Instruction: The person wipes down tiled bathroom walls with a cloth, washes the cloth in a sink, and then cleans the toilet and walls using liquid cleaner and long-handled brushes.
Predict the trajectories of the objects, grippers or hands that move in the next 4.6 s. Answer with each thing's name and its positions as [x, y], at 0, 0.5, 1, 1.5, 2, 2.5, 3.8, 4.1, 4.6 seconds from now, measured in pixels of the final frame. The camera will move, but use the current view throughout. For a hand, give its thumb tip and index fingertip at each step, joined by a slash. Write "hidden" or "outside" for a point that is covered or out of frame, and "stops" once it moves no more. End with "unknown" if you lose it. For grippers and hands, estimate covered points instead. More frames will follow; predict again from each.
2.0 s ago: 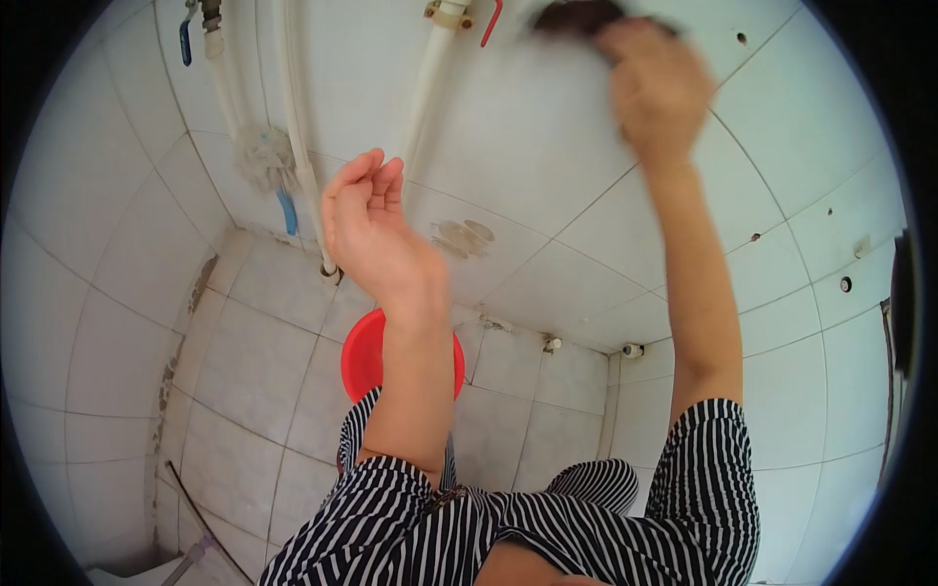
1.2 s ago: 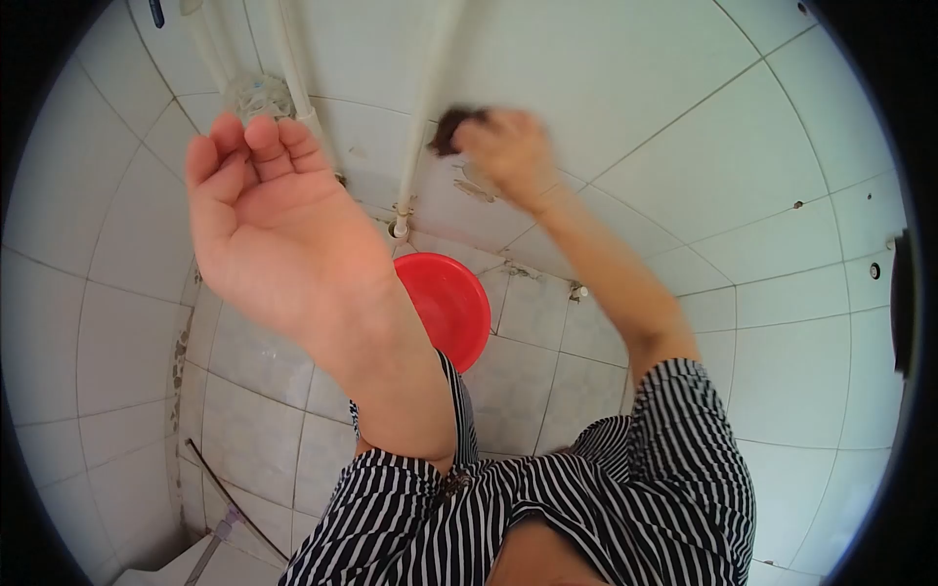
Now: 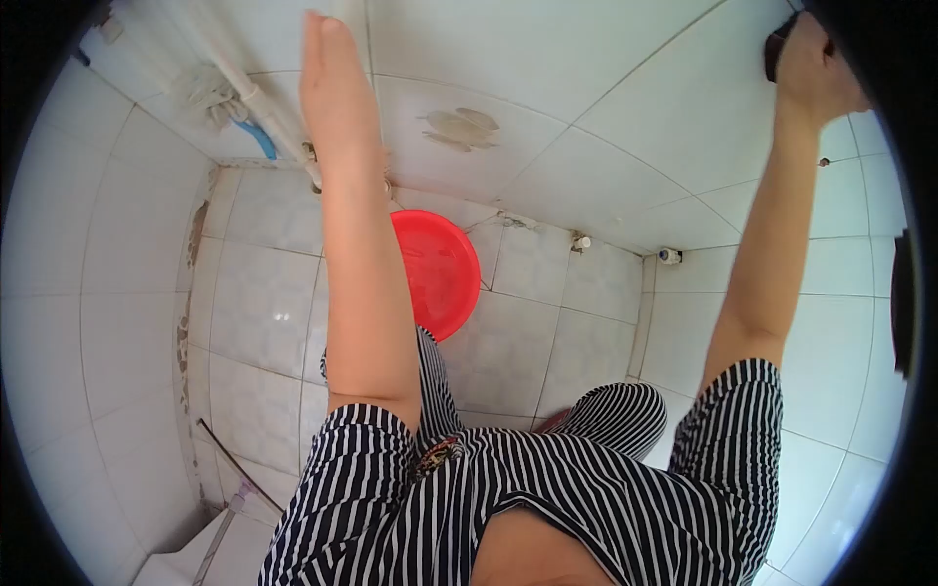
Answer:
dark brown cloth: [783, 50] [537, 177] [778, 85] [563, 171] [712, 133] [664, 163] [770, 219] [615, 225] hidden
left hand: [324, 37]/[298, 22] [346, 21]/[333, 3] [337, 19]/[323, 6] [328, 21]/[321, 12] [306, 25]/[306, 25] [313, 28]/[313, 36] [302, 32]/[292, 29] [306, 29]/[294, 30] [296, 31]/[283, 27]

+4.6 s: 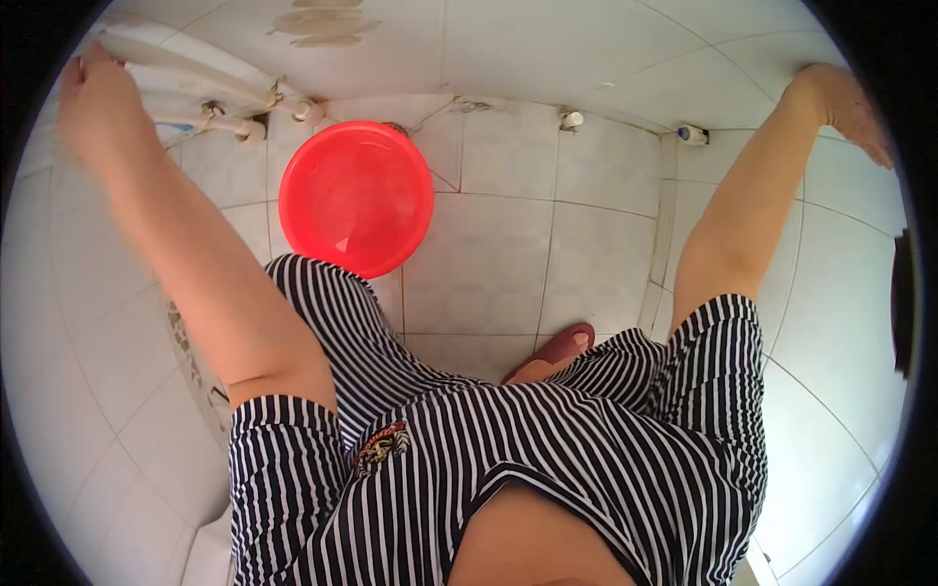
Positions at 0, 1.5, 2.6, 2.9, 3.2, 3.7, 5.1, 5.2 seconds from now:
dark brown cloth: hidden outside [423, 124] [487, 1] hidden hidden hidden [144, 62]

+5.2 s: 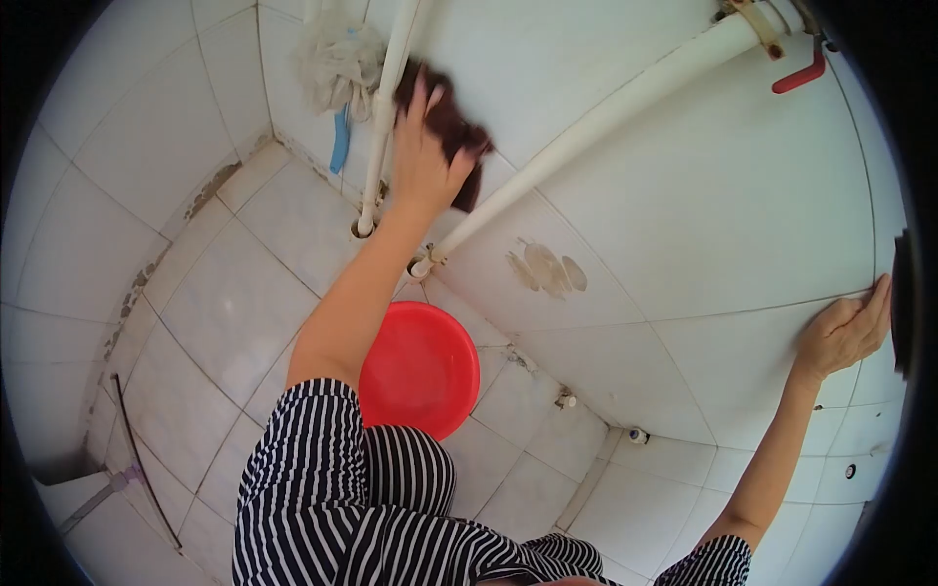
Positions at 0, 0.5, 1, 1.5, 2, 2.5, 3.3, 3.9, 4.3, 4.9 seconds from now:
dark brown cloth: [447, 132] [480, 119] [395, 223] [418, 376] [398, 360] [376, 379] [392, 373] [385, 380] [396, 361] [393, 359]
left hand: [480, 140]/[456, 99] [495, 180]/[499, 135] [398, 231]/[393, 211] [406, 361]/[395, 335] [389, 355]/[388, 348] [375, 347]/[396, 358] [379, 344]/[389, 347] [382, 349]/[391, 354] stops
right hand: [864, 302]/[885, 271] [857, 296]/[879, 268] [857, 286]/[874, 260] [802, 287]/[832, 272] [393, 399]/[396, 363] [374, 390]/[382, 368] [415, 356]/[424, 352] [399, 371]/[407, 373] [374, 391]/[386, 388] [372, 393]/[377, 383]

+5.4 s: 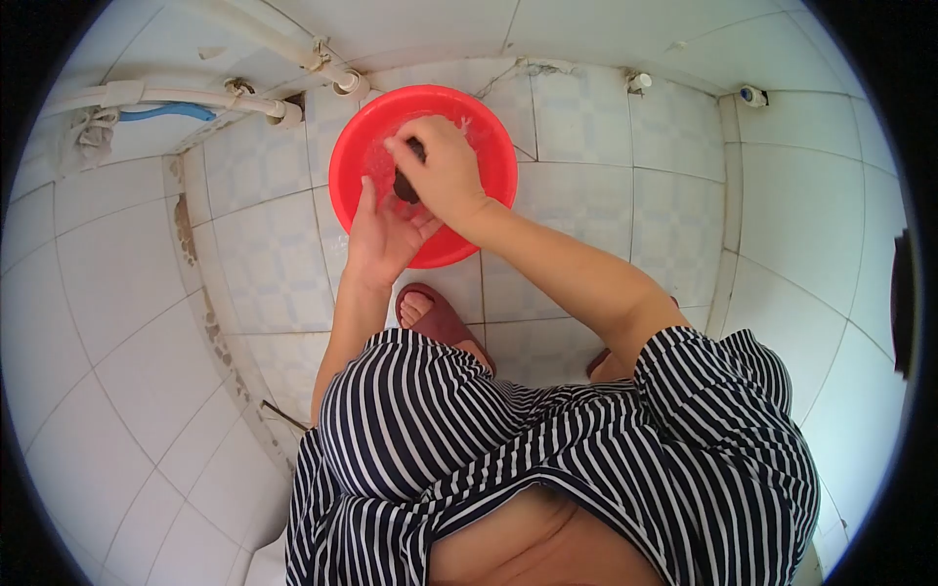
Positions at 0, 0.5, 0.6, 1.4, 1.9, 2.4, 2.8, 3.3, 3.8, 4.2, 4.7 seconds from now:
dark brown cloth: [409, 170] [396, 169] [403, 173] [405, 158] [439, 191] [413, 214] [476, 275] [672, 434] [788, 467] [807, 433] [812, 393]
left hand: [378, 175]/[411, 166] [402, 171]/[388, 162] [430, 183]/[405, 180] [428, 153]/[409, 138] [439, 181]/[440, 202] [383, 187]/[418, 215] [468, 261]/[480, 252] [635, 377]/[623, 376] [792, 449]/[810, 447] [815, 417]/[814, 414] [818, 364]/[816, 359]
right hand: [397, 144]/[403, 138] [418, 109]/[373, 128] [425, 98]/[362, 139] [419, 109]/[384, 133] [408, 191]/[396, 218] [401, 209]/[402, 247] [488, 290]/[495, 253] [689, 457]/[681, 447] [800, 457]/[792, 452] [802, 451]/[805, 445] [811, 422]/[808, 423]

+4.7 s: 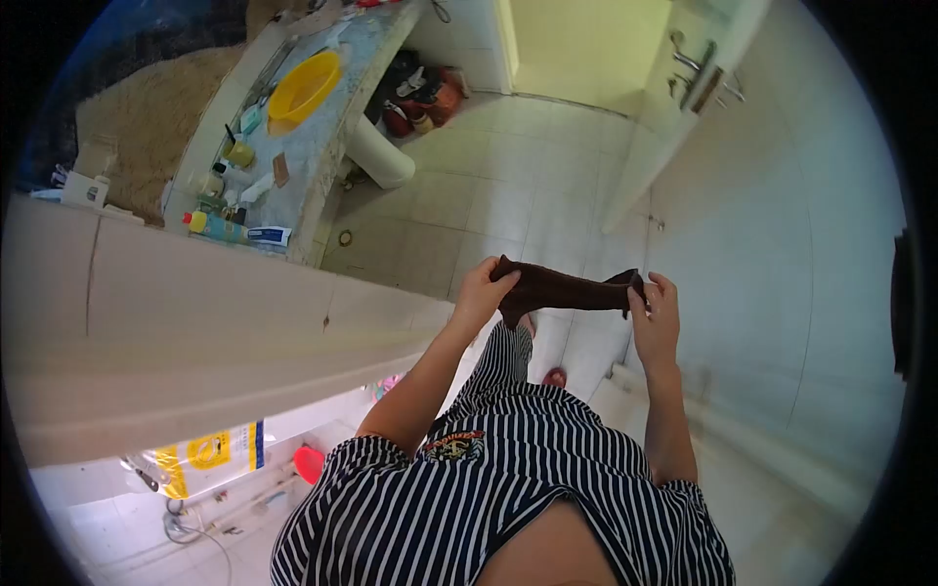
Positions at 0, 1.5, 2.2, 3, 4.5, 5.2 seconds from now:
dark brown cloth: [564, 292] [319, 45] [310, 74] [308, 71] [291, 53] [289, 84]
left hand: [515, 272]/[512, 267] [324, 74]/[311, 83] [297, 96]/[304, 105] [301, 92]/[311, 101] [311, 60]/[306, 61] [304, 59]/[309, 67]
right hand: [634, 284]/[639, 284] [341, 58]/[339, 54] [322, 104]/[320, 106] [318, 89]/[315, 85] [297, 64]/[291, 75] [301, 75]/[297, 83]

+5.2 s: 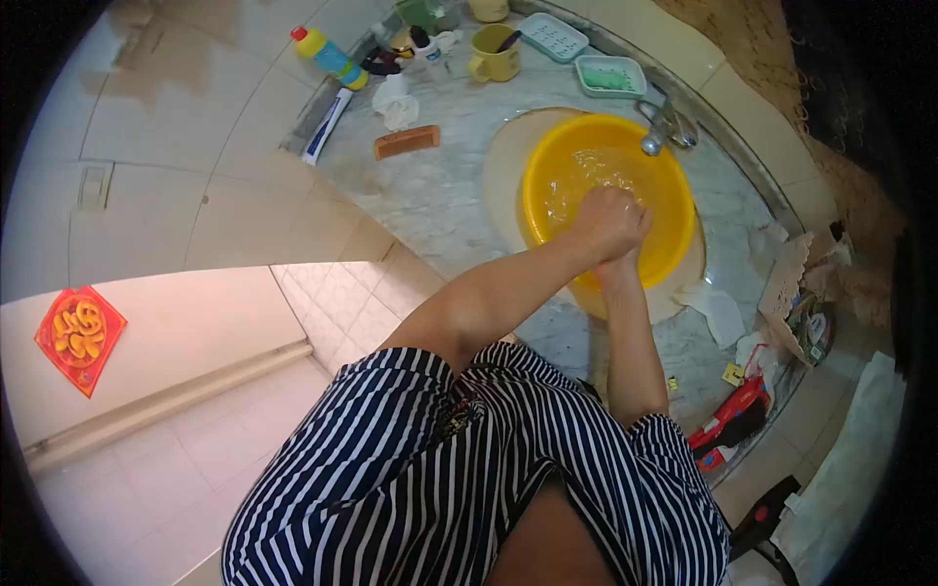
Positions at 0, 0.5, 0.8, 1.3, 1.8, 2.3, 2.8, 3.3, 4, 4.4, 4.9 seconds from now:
dark brown cloth: [525, 203] [445, 208] [458, 222] [214, 355] hidden hidden hidden hidden hidden hidden hidden
left hand: [648, 216]/[629, 220] [430, 219]/[422, 192] [323, 331]/[327, 324] [189, 329]/[192, 308] [214, 351]/[217, 340] [208, 285]/[212, 280] [190, 208]/[194, 205] [170, 199]/[174, 198] [167, 213]/[172, 213] stops
right hand: [623, 196]/[598, 188] [486, 179]/[493, 155] [476, 191]/[493, 154] [207, 314]/[200, 333] [178, 305]/[187, 314] [273, 165]/[281, 162] [285, 138]/[294, 137] [214, 118]/[219, 117] [160, 183]/[161, 183] [157, 198]/[150, 206] [158, 200]/[151, 208]

